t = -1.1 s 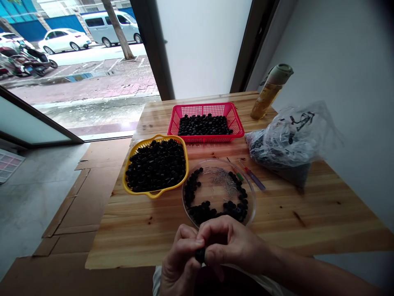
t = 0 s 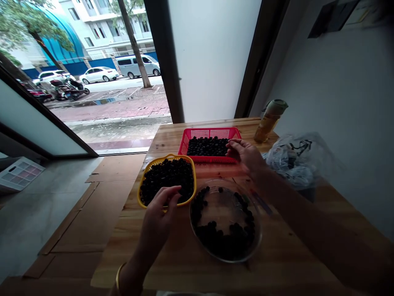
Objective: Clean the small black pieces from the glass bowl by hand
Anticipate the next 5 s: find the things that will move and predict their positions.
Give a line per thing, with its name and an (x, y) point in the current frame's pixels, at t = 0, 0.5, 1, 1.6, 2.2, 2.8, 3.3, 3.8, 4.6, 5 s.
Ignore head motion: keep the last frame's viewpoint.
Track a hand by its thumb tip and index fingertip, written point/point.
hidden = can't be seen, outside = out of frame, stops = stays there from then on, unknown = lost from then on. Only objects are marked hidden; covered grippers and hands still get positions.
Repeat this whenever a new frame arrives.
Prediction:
small black round piece: hidden hidden hidden hidden (248, 196) (252, 218) (257, 224) (255, 226) (244, 231) (239, 233)
left hand: (178, 197)/(182, 191) (176, 200)/(180, 197) (191, 197)/(195, 198) (211, 201)/(216, 204) (218, 212)/(216, 216) (212, 216)/(214, 215) (214, 214)/(215, 222) (234, 214)/(240, 216) (238, 230)/(238, 233) (232, 230)/(233, 235)
right hand: (224, 143)/(223, 149) (231, 193)/(225, 197) (217, 180)/(213, 176) (213, 205)/(210, 206) (251, 199)/(244, 193) (256, 219)/(249, 218) (261, 222)/(254, 223) (258, 227)/(252, 223) (246, 240)/(243, 230) (239, 242)/(242, 231)

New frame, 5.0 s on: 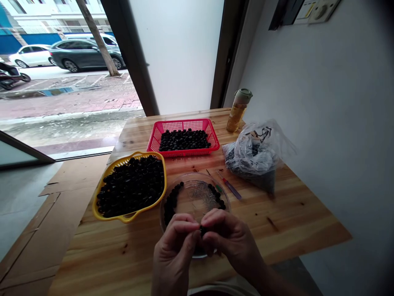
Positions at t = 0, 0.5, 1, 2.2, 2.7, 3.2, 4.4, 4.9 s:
small black round piece: (204, 231) (207, 241) (220, 237) (209, 244) (205, 251) (215, 237) (209, 244) (206, 244)
left hand: (197, 229)/(198, 234) (203, 243)/(207, 245) (153, 213)/(157, 206) (209, 247)/(210, 246) (209, 258)/(202, 250) (144, 194)/(151, 184) (197, 248)/(206, 237) (202, 252)/(205, 237)
right hand: (203, 242)/(206, 229) (210, 246)/(208, 234) (222, 240)/(220, 234) (213, 252)/(216, 245) unknown

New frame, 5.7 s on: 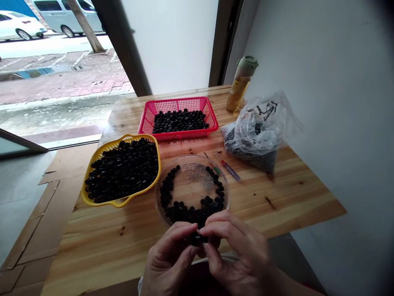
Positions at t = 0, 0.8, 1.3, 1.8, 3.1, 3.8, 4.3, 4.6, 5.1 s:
small black round piece: (198, 238) (190, 242) (187, 242) (186, 244) (183, 247) (182, 247) (180, 251) (178, 258) (178, 265)
left hand: (196, 246)/(194, 230) (188, 246)/(191, 230) (184, 247)/(184, 232) (183, 249)/(185, 238) (180, 252)/(183, 242) (179, 249)/(184, 241) (176, 250)/(185, 244) (176, 257)/(184, 249) (176, 265)/(183, 252)
right hand: (213, 238)/(202, 238) (202, 241)/(191, 243) (200, 243)/(188, 241) (198, 243)/(187, 243) (192, 251)/(182, 247) (188, 251)/(179, 246) (185, 255)/(178, 251) (186, 267)/(177, 259) (188, 272)/(176, 270)

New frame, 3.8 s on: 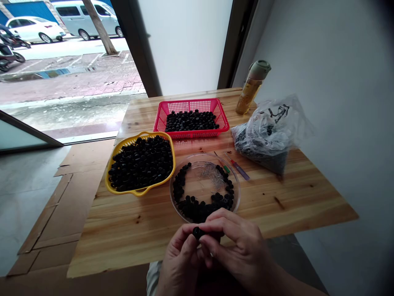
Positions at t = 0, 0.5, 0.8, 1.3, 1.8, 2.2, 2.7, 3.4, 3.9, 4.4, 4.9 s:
small black round piece: (198, 233) (196, 235) (195, 241) (197, 246) (198, 250) (199, 249) (200, 250) (205, 261) (204, 265) (198, 253) (195, 249)
left hand: (195, 235)/(199, 229) (193, 235)/(199, 232) (193, 241)/(199, 236) (194, 246)/(199, 237) (196, 253)/(199, 242) (197, 251)/(198, 241) (196, 251)/(195, 244) (198, 265)/(203, 251) (195, 270)/(200, 260) (191, 257)/(197, 249) (187, 253)/(195, 243)
right hand: (205, 236)/(196, 230) (202, 238)/(196, 234) (205, 247)/(196, 240) (206, 252)/(196, 248) (209, 251)/(204, 254) (211, 250)/(205, 256) (211, 248)/(207, 257) (214, 285)/(211, 249) (210, 283)/(201, 265) (200, 262)/(197, 257) (200, 263)/(190, 249)

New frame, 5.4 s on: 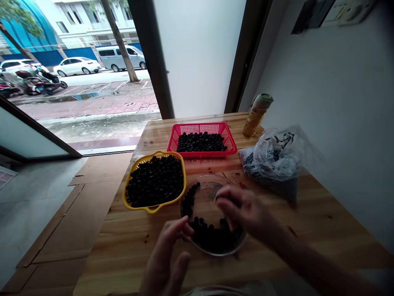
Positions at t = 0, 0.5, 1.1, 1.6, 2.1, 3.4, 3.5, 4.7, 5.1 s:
left hand: (186, 248)/(189, 222) (165, 224)/(170, 216) (203, 211)/(213, 225) (207, 218)/(212, 235) (200, 218)/(209, 225) (192, 214)/(202, 241) (191, 218)/(202, 244) (158, 181)/(164, 181) (164, 182)/(168, 182)
right hand: (213, 199)/(215, 204) (204, 140)/(211, 144) (209, 230)/(197, 211) (214, 220)/(204, 223) (209, 230)/(199, 225) (213, 242)/(210, 231) (213, 241)/(210, 229) (204, 161)/(201, 158) (205, 200)/(198, 202)

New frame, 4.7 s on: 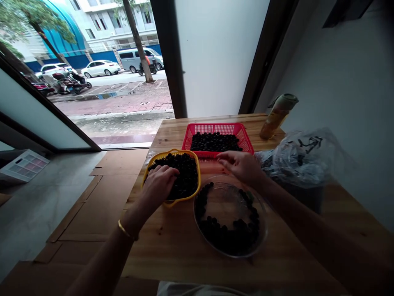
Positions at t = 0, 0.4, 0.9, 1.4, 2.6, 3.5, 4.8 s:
small black round piece: hidden hidden (220, 206) (264, 208) (251, 222) (252, 228) (251, 229)
left hand: (174, 176)/(179, 177) (178, 177)/(182, 178) (204, 206)/(212, 206) (221, 201)/(223, 205) (242, 224)/(247, 233) (249, 229)/(247, 235) (241, 226)/(247, 235)
right hand: (220, 160)/(216, 156) (218, 200)/(211, 200) (224, 209)/(219, 208) (264, 212)/(256, 206) (255, 230)/(255, 225) (257, 232)/(253, 227) (253, 237)/(255, 228)

